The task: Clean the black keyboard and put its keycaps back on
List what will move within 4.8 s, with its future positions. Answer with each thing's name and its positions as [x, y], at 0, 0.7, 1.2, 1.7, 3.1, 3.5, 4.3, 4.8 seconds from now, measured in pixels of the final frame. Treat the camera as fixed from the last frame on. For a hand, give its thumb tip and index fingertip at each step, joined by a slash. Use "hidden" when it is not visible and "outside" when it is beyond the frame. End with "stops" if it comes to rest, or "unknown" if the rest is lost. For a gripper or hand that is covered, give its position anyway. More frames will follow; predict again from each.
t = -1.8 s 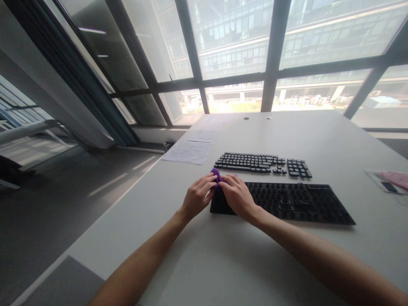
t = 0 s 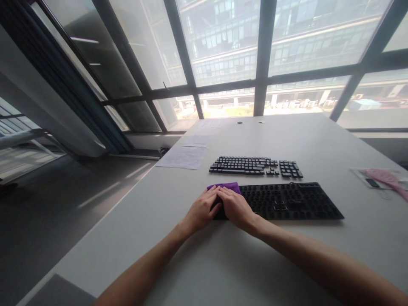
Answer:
purple cleaning cloth: [224, 188] [226, 190] [226, 189] [227, 189] [223, 202] [226, 194] stops
left hand: [221, 205]/[225, 192] [220, 202]/[225, 190] [219, 203]/[222, 189] [214, 198]/[221, 188] [215, 199]/[223, 193] [216, 198]/[224, 190] [216, 200]/[223, 192] [212, 199]/[220, 191]
right hand: [225, 202]/[214, 192] [223, 201]/[216, 193] [221, 201]/[215, 195] [222, 198]/[215, 195] [220, 206]/[219, 198] [225, 196]/[219, 193] [221, 205]/[217, 199] [218, 207]/[215, 198]

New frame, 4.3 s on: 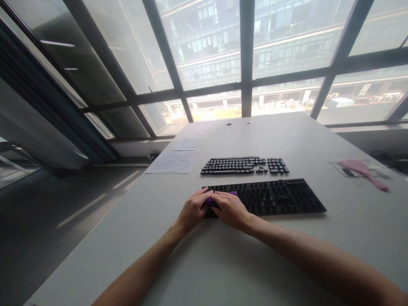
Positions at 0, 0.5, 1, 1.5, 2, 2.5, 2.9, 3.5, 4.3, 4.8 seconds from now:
purple cleaning cloth: [218, 199] [217, 197] [218, 197] [218, 197] [218, 198] [219, 198] [220, 199] [217, 208] [220, 196] [221, 196]
left hand: [209, 202]/[216, 194] [205, 201]/[212, 193] [206, 202]/[213, 194] [207, 203]/[214, 194] [217, 219]/[216, 195] [214, 215]/[217, 197] [214, 214]/[218, 200] [211, 207]/[213, 211] [213, 211]/[216, 191] [214, 213]/[215, 189]
right hand: [213, 206]/[210, 201] [211, 209]/[208, 200] [211, 206]/[208, 199] [214, 203]/[210, 200] [215, 205]/[211, 200] [215, 206]/[210, 202] [215, 207]/[212, 206] [212, 213]/[212, 212] [216, 205]/[210, 198] [216, 207]/[213, 205]

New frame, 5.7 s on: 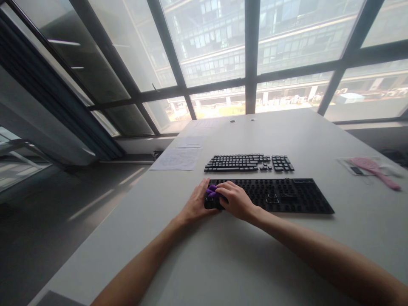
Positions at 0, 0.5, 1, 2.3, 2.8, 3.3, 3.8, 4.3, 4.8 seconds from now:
purple cleaning cloth: [214, 192] [222, 189] [223, 190] [226, 192] [226, 192] [224, 192] [226, 185] [227, 183] [228, 181]
left hand: [218, 211]/[209, 179] [219, 211]/[211, 179] [218, 211]/[212, 180] [218, 210]/[212, 181] [218, 211]/[212, 180] [218, 211]/[209, 178] [218, 210]/[211, 180] [218, 210]/[212, 180] [218, 203]/[219, 183]
right hand: [221, 197]/[214, 195] [229, 191]/[224, 192] [230, 190]/[225, 194] [220, 200]/[215, 202] [217, 204]/[215, 209] [221, 203]/[218, 207] [220, 194]/[216, 192] [223, 187]/[217, 185] [219, 188]/[218, 181]

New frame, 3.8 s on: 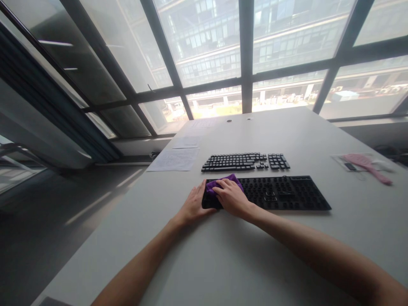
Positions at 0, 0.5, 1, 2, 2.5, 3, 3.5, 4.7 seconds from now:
purple cleaning cloth: [223, 184] [224, 182] [226, 181] [227, 181] [230, 183] [235, 181] [240, 179] [247, 184]
left hand: [216, 210]/[209, 180] [216, 210]/[209, 180] [216, 203]/[216, 182] [217, 204]/[218, 185] [220, 208]/[222, 188] [224, 190]/[227, 178] [234, 208]/[233, 183] [236, 204]/[239, 189]
right hand: [217, 194]/[213, 192] [220, 186]/[214, 185] [216, 187]/[215, 181] [224, 187]/[218, 186] [224, 194]/[219, 193] [232, 179]/[224, 178] [233, 189]/[226, 183] [237, 192]/[231, 186]

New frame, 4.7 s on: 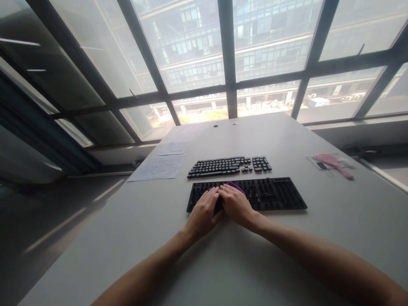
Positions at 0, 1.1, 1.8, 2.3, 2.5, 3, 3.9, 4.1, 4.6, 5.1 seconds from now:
purple cleaning cloth: [232, 189] [231, 178] [240, 184] [243, 189] [237, 186] [252, 184] hidden hidden [251, 181] [256, 207]
left hand: [222, 210]/[224, 194] [223, 181]/[229, 180] [235, 209]/[238, 195] [232, 206]/[232, 204] [238, 203]/[237, 195] [247, 199]/[250, 189] [248, 206]/[249, 202] [255, 208]/[253, 186] [257, 212]/[252, 183] [252, 207]/[251, 183]
right hand: [223, 197]/[216, 192] [233, 177]/[227, 178] [234, 195]/[229, 190] [234, 200]/[235, 205] [238, 193]/[237, 197] [249, 192]/[245, 192] [251, 202]/[251, 204] [253, 189]/[249, 189] [250, 183]/[245, 181] [257, 211]/[247, 209]

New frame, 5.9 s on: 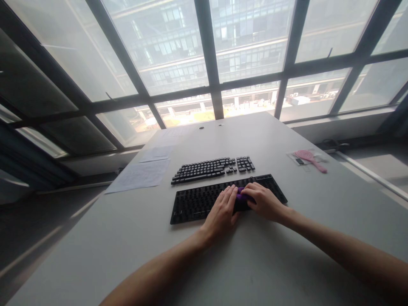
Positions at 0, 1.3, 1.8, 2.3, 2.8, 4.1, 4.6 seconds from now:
purple cleaning cloth: [242, 195] [257, 175] [251, 192] [253, 187] [252, 187] [276, 193] [272, 181]
left hand: [238, 211]/[240, 188] [238, 211]/[242, 192] [238, 211]/[242, 193] [240, 211]/[243, 197] [250, 200]/[253, 183] [279, 208]/[274, 182] [279, 209]/[275, 184]
right hand: [248, 201]/[241, 198] [265, 180]/[256, 174] [259, 200]/[251, 195] [261, 196]/[252, 190] [261, 193]/[251, 185] [273, 193]/[271, 194] [278, 185]/[270, 179]

